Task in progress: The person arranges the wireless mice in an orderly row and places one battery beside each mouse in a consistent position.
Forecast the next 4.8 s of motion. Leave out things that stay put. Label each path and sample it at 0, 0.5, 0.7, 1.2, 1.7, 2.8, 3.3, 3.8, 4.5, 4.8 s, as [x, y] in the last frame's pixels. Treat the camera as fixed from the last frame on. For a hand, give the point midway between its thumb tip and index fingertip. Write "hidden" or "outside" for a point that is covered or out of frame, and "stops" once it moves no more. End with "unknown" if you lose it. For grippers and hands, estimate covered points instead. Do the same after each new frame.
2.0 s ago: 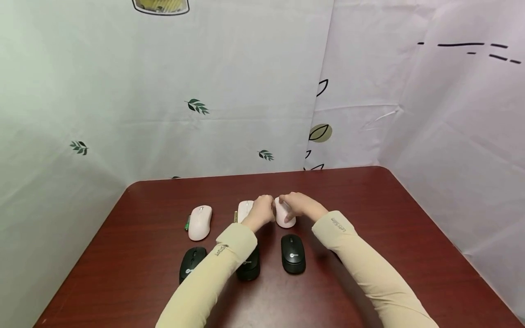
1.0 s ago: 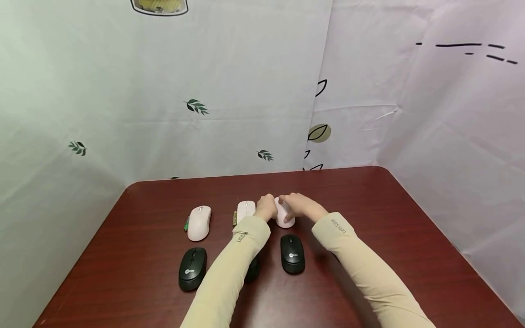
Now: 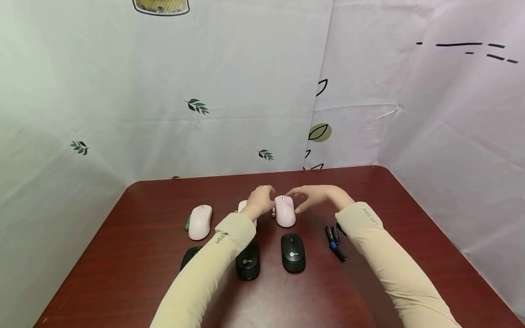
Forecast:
blue battery: [338, 251] [338, 251] [338, 251] [338, 251] hidden hidden hidden [290, 265] [217, 274] [190, 269]
left hand: [272, 199] [299, 204] [310, 213] [337, 240] [342, 259] [333, 262] [323, 264] [291, 271] [216, 279] [188, 272]
right hand: [289, 205] [314, 197] [321, 196] [328, 188] [329, 193] [310, 195] [288, 202] [258, 218] [220, 237] [200, 255]

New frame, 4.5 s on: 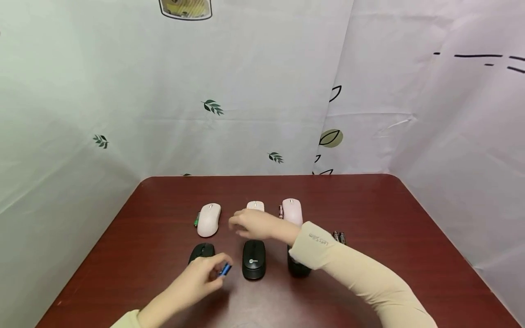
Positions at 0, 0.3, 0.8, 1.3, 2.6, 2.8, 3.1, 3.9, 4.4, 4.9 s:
blue battery: [226, 270] [199, 263] [181, 249] [188, 252] [191, 252] [190, 254] stops
left hand: [224, 275] [197, 266] [177, 253] [183, 257] [184, 254] [183, 252] [182, 253] [185, 236] [228, 221] [291, 225]
right hand: [229, 235] [209, 251] [196, 263] [195, 268] [193, 260] [196, 252] [206, 238] [269, 201] [303, 195] [333, 197]

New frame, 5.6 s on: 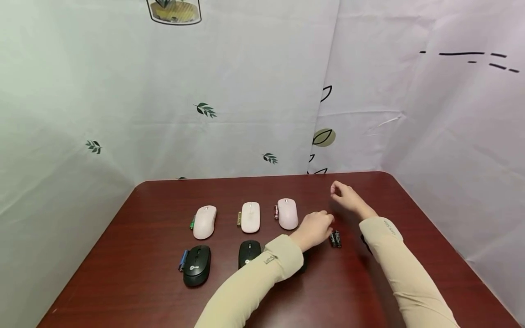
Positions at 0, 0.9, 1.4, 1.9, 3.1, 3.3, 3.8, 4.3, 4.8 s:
black battery: [333, 240] hidden hidden [314, 234] [244, 242] [235, 246] [233, 253] stops
left hand: [329, 230] [330, 245] [320, 239] [310, 240] [243, 247] [232, 250] [229, 256] [231, 263] [233, 262]
right hand: [330, 195] [326, 194] [315, 195] [295, 198] [258, 226] [251, 238] [242, 262] stops

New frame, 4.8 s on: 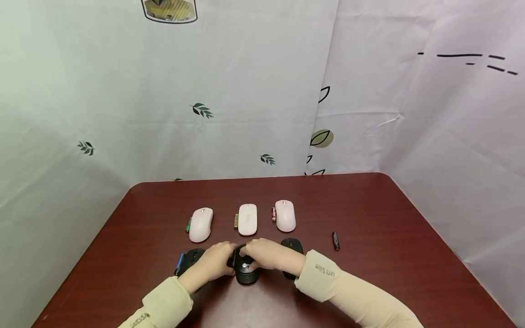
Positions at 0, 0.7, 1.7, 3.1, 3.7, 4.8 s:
left hand: [230, 265] [231, 266] [233, 252] [345, 255] [353, 262] [338, 252]
right hand: [241, 269] [240, 268] [260, 255] [319, 201] [328, 201] [328, 199]

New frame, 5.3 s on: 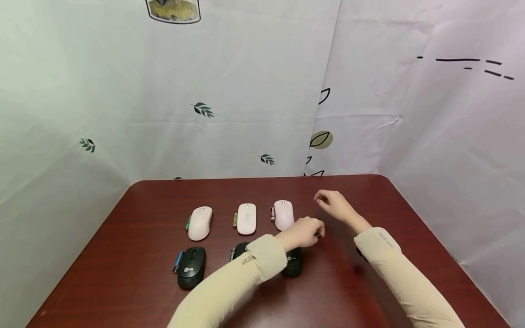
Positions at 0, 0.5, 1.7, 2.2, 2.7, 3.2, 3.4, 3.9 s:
black battery: [317, 235] [285, 234] [273, 253] [273, 254] [277, 257] [272, 254] [272, 254] hidden
left hand: [316, 239] [285, 238] [274, 249] [274, 249] [274, 249] [270, 243] [268, 246] unknown
right hand: [314, 202] [294, 216] [285, 257] stops

